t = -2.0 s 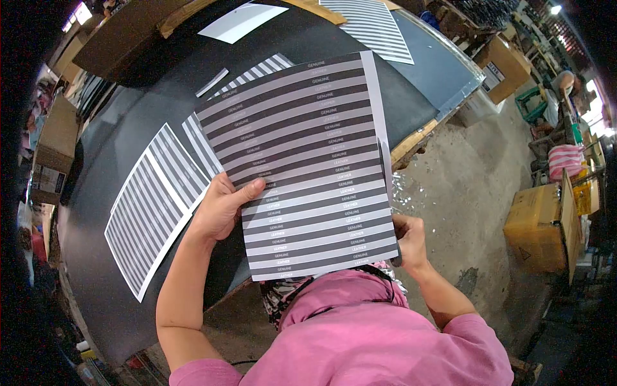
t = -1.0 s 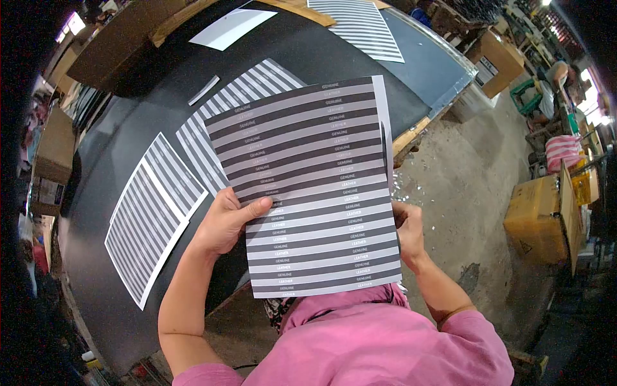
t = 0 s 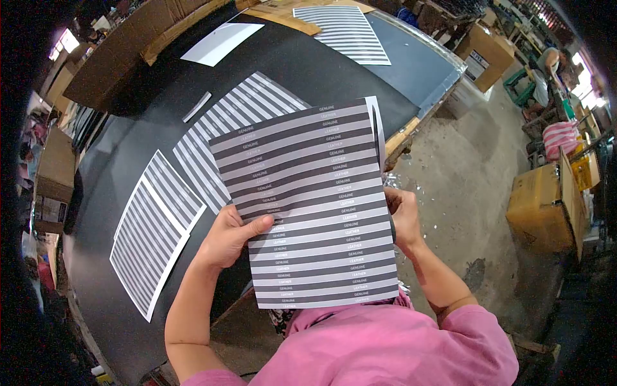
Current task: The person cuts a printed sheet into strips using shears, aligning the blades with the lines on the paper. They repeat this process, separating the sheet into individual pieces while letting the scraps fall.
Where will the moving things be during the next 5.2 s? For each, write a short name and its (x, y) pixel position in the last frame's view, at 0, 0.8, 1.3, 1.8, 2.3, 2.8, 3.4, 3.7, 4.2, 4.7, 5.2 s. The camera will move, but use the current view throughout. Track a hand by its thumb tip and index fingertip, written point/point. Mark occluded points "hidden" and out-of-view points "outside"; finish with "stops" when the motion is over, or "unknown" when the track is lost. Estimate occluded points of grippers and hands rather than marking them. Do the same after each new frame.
black and gray striped printed sheet: (310, 204) (315, 214) (317, 217) (308, 223) (286, 124) (192, 109) (215, 113) (232, 119) (233, 127) stops
large black-handled shears: (383, 177) (386, 170) (388, 167) (403, 152) (425, 93) (358, 82) (357, 204) (357, 208) (356, 190) stops
left hand: (272, 219)/(274, 204) (277, 223)/(279, 209) (279, 225)/(282, 214) (268, 224)/(271, 213) (187, 177)/(222, 173) (165, 166)/(170, 156) (171, 174)/(174, 164) (184, 177)/(188, 166) (189, 180)/(194, 170) stops
right hand: (363, 208)/(365, 200) (366, 201)/(369, 197) (369, 198)/(373, 194) (390, 167)/(382, 174) (380, 109)/(380, 107) (308, 106)/(310, 108) (340, 246)/(348, 237) (341, 244)/(351, 238) (342, 226)/(353, 220) stops

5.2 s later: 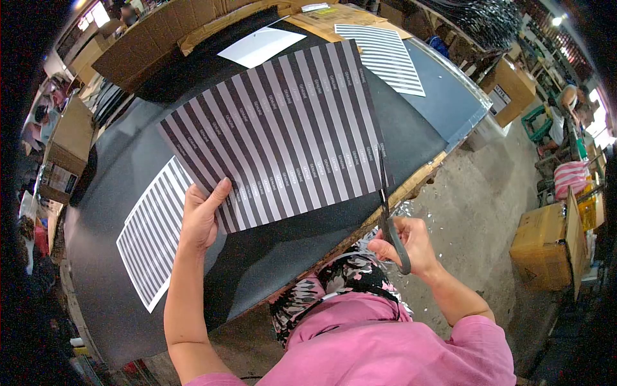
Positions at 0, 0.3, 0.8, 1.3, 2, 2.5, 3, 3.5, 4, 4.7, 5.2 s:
black and gray striped printed sheet: (279, 136) (278, 135) (278, 134) (277, 132) (259, 129) (261, 128) (250, 126) (249, 128) (252, 133) (252, 133) (259, 140)
large black-handled shears: (387, 212) (387, 212) (387, 209) (386, 203) (373, 190) (368, 163) (356, 156) (350, 152) (353, 142) (349, 141) (354, 135)
left hand: (226, 181)/(231, 175) (225, 181)/(230, 175) (224, 181)/(230, 177) (223, 179)/(228, 173) (212, 175)/(216, 168) (212, 176)/(219, 170) (208, 175)/(214, 169) (207, 173)/(213, 170) (210, 174)/(217, 169) (209, 174)/(216, 172) (215, 177)/(221, 175)
right hand: (370, 245)/(380, 241) (370, 245)/(379, 240) (371, 240)/(380, 239) (369, 232)/(383, 239) (357, 218)/(377, 231) (354, 191)/(369, 204) (346, 181)/(361, 196) (340, 178)/(358, 194) (339, 167)/(349, 176) (338, 163)/(350, 175) (342, 159)/(350, 168)

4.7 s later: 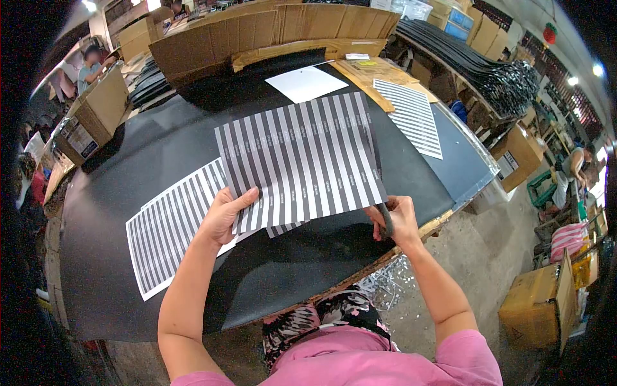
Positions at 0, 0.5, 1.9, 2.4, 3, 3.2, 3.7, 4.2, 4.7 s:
black and gray striped printed sheet: (300, 164) (305, 171) (307, 171) (310, 172) (305, 171) (279, 156) (268, 140) stops
large black-handled shears: (379, 188) (383, 184) (382, 172) (377, 153) (371, 155) (372, 160) (367, 204) stops
left hand: (254, 188)/(258, 189) (259, 193)/(262, 192) (260, 194)/(264, 192) (262, 195)/(266, 194) (261, 193)/(265, 193) (240, 180)/(242, 180) (232, 172)/(235, 170) stops
right hand: (367, 205)/(374, 217) (370, 203)/(374, 211) (368, 192)/(368, 198) (366, 169)/(369, 174) (361, 170)/(365, 173) (362, 177)/(365, 189) (352, 229)/(367, 239) (349, 225)/(363, 235) (349, 225)/(363, 234)

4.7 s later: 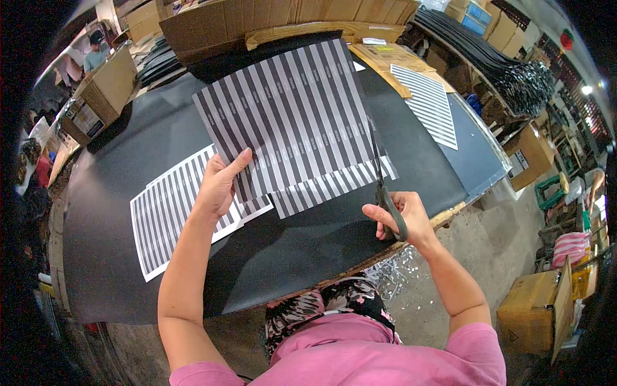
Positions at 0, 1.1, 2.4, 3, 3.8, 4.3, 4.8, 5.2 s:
black and gray striped printed sheet: (286, 120) (285, 119) (291, 124) (302, 132) (302, 130) (311, 139) stops
large black-handled shears: (381, 185) (380, 182) (378, 165) (383, 159) (381, 156) (387, 149) stops
left hand: (248, 151)/(250, 148) (246, 150)/(249, 148) (252, 155)/(257, 152) (260, 159)/(263, 155) (259, 156)/(263, 157) (266, 164)/(270, 161) stops
right hand: (366, 209)/(377, 219) (368, 202)/(386, 222) (369, 186)/(381, 204) (368, 182)/(376, 194) (367, 176)/(376, 190) (374, 173)/(376, 180) (376, 166)/(378, 176) (375, 167)/(378, 178)

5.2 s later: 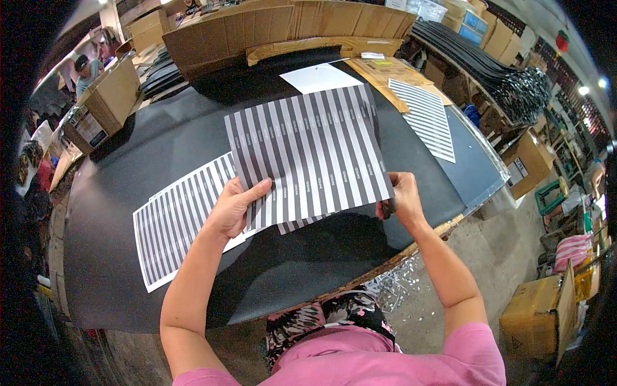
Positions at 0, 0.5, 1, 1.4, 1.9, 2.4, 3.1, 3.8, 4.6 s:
black and gray striped printed sheet: (310, 156) (313, 160) (314, 160) (312, 160) (310, 161) (267, 128) (280, 136) stops
large black-handled shears: (382, 162) (380, 151) (380, 151) (379, 151) (379, 152) (374, 197) (368, 196) stops
left hand: (267, 181)/(271, 179) (270, 183)/(275, 182) (271, 182)/(275, 182) (271, 185)/(273, 180) (271, 183)/(274, 182) (233, 156)/(236, 154) (245, 165)/(249, 162) stops
right hand: (373, 184)/(376, 194) (370, 170)/(373, 176) (370, 170)/(372, 175) (369, 170)/(371, 177) (370, 168)/(371, 176) (362, 225)/(373, 234) (354, 221)/(368, 232) stops

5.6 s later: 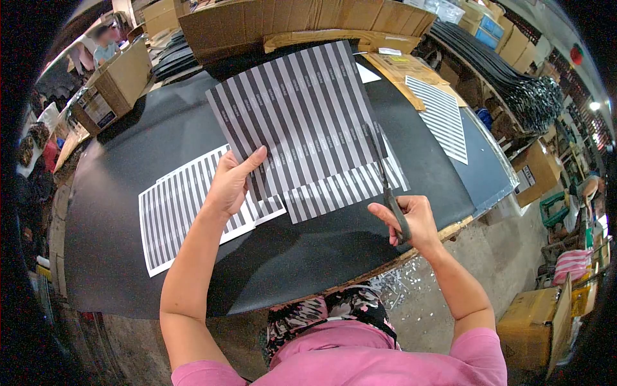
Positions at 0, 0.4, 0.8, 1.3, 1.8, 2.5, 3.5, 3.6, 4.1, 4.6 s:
black and gray striped printed sheet: (297, 122) (299, 125) (311, 131) (311, 129) (311, 131) (320, 142) (325, 144) (325, 145) (336, 157) (336, 156)
large black-handled shears: (387, 186) (387, 186) (387, 173) (387, 172) (387, 173) (395, 169) (396, 166) (396, 166) (402, 161) (403, 155)
left hand: (261, 148)/(264, 148) (263, 150)/(266, 148) (273, 158)/(277, 156) (273, 159)/(276, 154) (272, 157)/(276, 154) (284, 164)/(287, 163) (287, 167)/(291, 167) (287, 167)/(292, 167) (295, 176)/(298, 175) (296, 176)/(301, 174)
right hand: (373, 208)/(389, 226) (373, 209)/(387, 224) (377, 197)/(385, 210) (377, 195)/(385, 209) (377, 194)/(387, 210) (379, 195)/(385, 205) (387, 192)/(392, 199) (386, 192)/(392, 199) (385, 181)/(386, 184) (388, 172)/(386, 177)

